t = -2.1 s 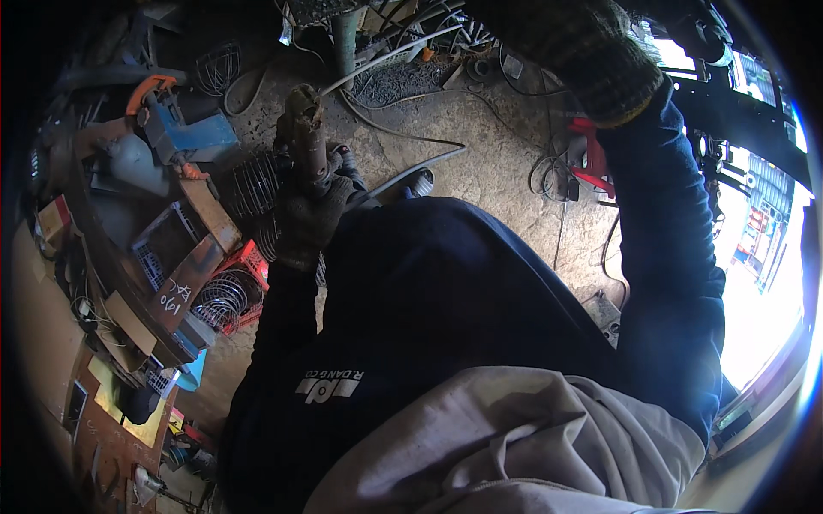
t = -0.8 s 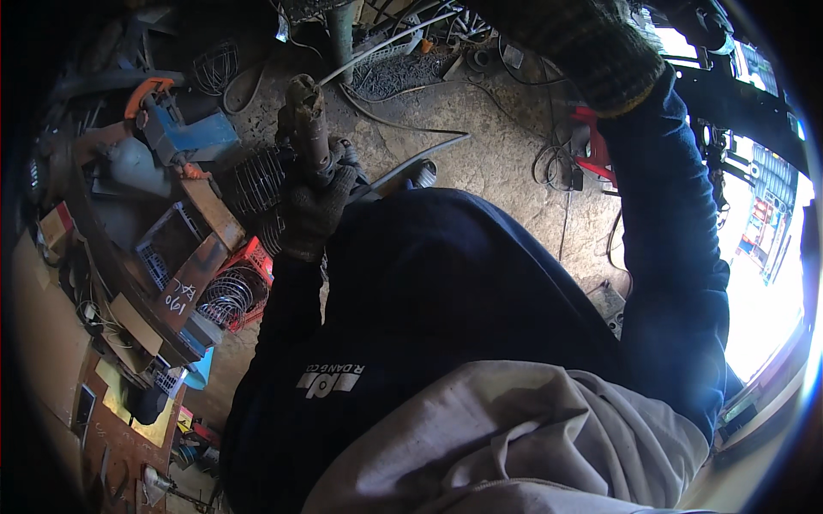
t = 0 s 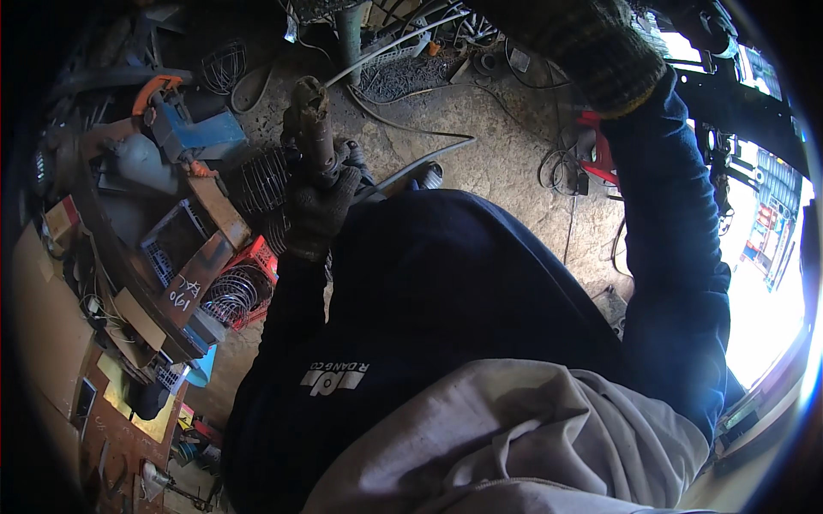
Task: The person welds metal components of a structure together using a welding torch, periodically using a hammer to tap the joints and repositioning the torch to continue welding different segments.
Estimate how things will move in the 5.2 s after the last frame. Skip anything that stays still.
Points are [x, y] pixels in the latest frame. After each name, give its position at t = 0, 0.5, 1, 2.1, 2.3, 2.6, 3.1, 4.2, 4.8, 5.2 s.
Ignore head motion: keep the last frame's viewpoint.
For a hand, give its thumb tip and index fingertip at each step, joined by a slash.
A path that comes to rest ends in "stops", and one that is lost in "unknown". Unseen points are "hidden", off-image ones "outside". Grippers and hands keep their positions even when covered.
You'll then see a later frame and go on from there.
welding electrode holder with electrode: [316, 136] [320, 136] [320, 139] [300, 150] [310, 144] [318, 141] [315, 149] [326, 140] [326, 134] [308, 141]

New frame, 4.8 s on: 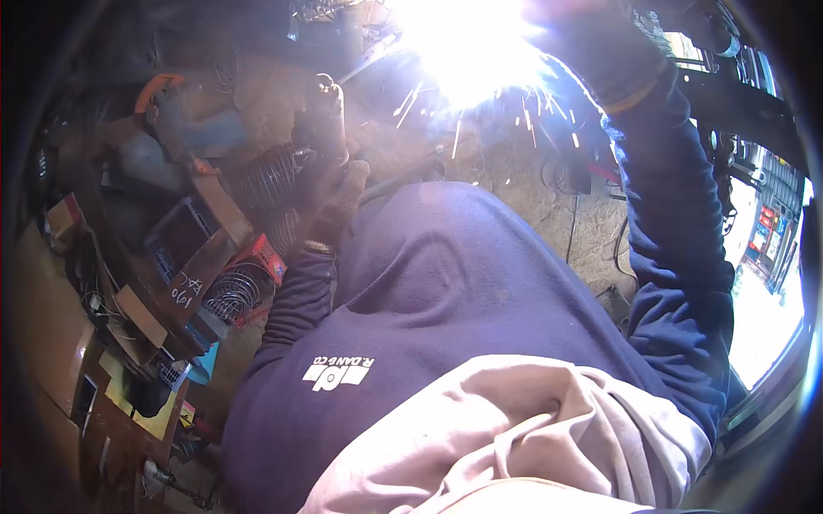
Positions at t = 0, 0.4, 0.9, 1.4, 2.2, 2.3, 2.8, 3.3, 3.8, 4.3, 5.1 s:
welding electrode holder with electrode: [328, 132] [311, 139] [324, 130] [330, 129] [316, 139] [314, 140] [324, 136] [328, 133] [335, 128] [334, 127] [285, 161]
left hand: [361, 166]/[352, 158] [357, 169]/[344, 158] [365, 158]/[349, 140] [365, 163]/[350, 141] [358, 165]/[347, 147] [360, 165]/[348, 146] [360, 167]/[347, 145] [362, 167]/[345, 144] [358, 163]/[338, 147] [365, 161]/[355, 143] [341, 183]/[326, 160]

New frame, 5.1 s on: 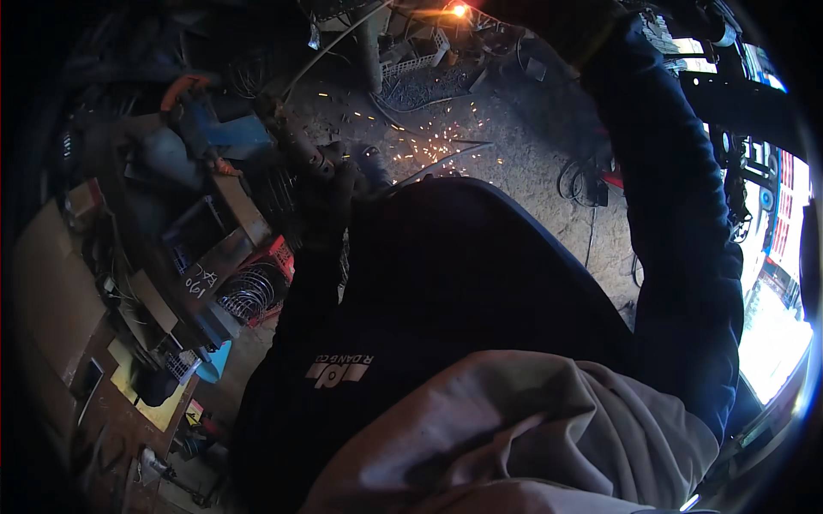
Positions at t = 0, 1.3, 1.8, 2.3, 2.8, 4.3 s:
welding electrode holder with electrode: [300, 149] [266, 167] [262, 116] [253, 90] [252, 82] [262, 134]
thin dark metal rod: hidden hidden [523, 11] outside hidden [540, 157]
left hand: [352, 172]/[338, 150] [336, 177]/[319, 160] [329, 143]/[316, 124] [305, 117]/[304, 101] [300, 114]/[307, 120] [329, 148]/[320, 127]
right hand: outside [611, 85]/[587, 66] [586, 10]/[570, 0] outside outside [595, 160]/[569, 149]

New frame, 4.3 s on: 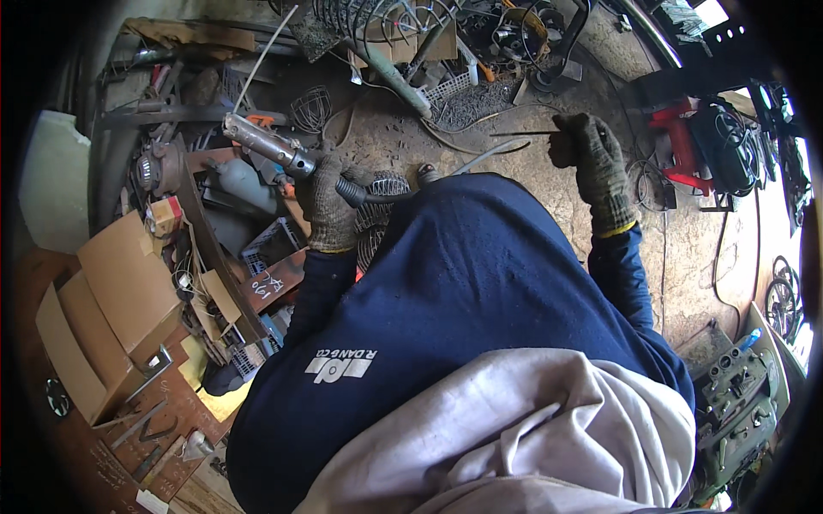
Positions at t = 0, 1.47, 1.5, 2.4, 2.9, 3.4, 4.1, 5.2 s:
welding electrode holder with electrode: [279, 152] [278, 145] [280, 144] [281, 140] [273, 116] [256, 104] [265, 164] [288, 165]
thin dark metal rod: [527, 132] [496, 7] [502, 13] [473, 75] [315, 99] [315, 106] [359, 167] [395, 181]
left hand: [332, 156]/[327, 142] [333, 157]/[328, 143] [330, 154]/[327, 141] [330, 152]/[329, 142] [320, 133]/[325, 108] [304, 106]/[305, 90] [308, 148]/[309, 144] [342, 158]/[336, 150]
right hand: [583, 119]/[560, 118] outside [551, 9]/outside [555, 79]/[520, 77] [378, 117]/[362, 104] [381, 145]/[365, 129] [564, 230]/[565, 241] [560, 217]/[558, 227]

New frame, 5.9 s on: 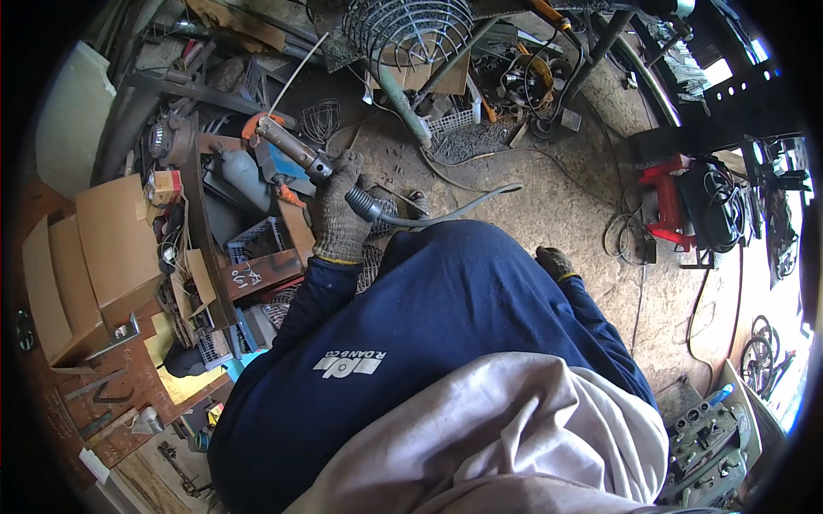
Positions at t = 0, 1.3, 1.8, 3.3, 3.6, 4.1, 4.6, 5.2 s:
welding electrode holder with electrode: [305, 155] [311, 150] [313, 147] [313, 132] stops
thin dark metal rod: [396, 197] [402, 191] [405, 189] [423, 52] [423, 52] [430, 54] [427, 54] [432, 59]
left hand: [345, 164]/[346, 157] [358, 159]/[357, 151] [363, 156]/[361, 149] [352, 157]/[357, 146] [352, 151]/[361, 144] [358, 152]/[366, 145] [361, 158]/[364, 149] [374, 179]/[360, 157]
right hand: [538, 246]/[536, 256] [543, 241]/[540, 253] [523, 218]/[522, 225] [445, 76]/[445, 61] [448, 80]/[446, 62] [454, 82]/[446, 63] [449, 78]/[448, 64] [464, 79]/[464, 64]

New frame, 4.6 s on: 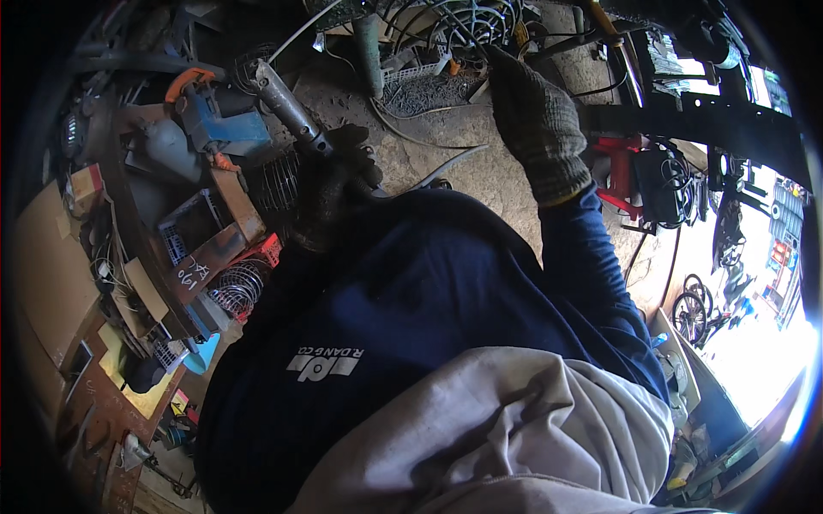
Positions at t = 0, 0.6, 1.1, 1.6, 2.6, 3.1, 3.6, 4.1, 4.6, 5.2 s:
welding electrode holder with electrode: [297, 120] [292, 118] [287, 118] [286, 115] [267, 95] [199, 110] [187, 150] [206, 104] [245, 16] outside
thin dark metal rod: [471, 36] [491, 55] [493, 64] [482, 72] [285, 73] [229, 84] [214, 114] [239, 77] outside hidden
hammer with metal handle: hidden hidden hidden hidden hidden hidden hidden hidden [574, 26] [428, 73]
left hand: [361, 157]/[359, 140] [375, 182]/[356, 152] [355, 162]/[349, 142] [354, 166]/[346, 144] [327, 134]/[342, 103] [252, 125]/[250, 104] [250, 148]/[238, 126] [263, 132]/[262, 103] [295, 74]/[302, 44] outside
right hand: [496, 77]/[493, 55] [532, 99]/[529, 74] [534, 117]/[528, 90] [545, 118]/[527, 97] [321, 122]/[314, 101] unknown

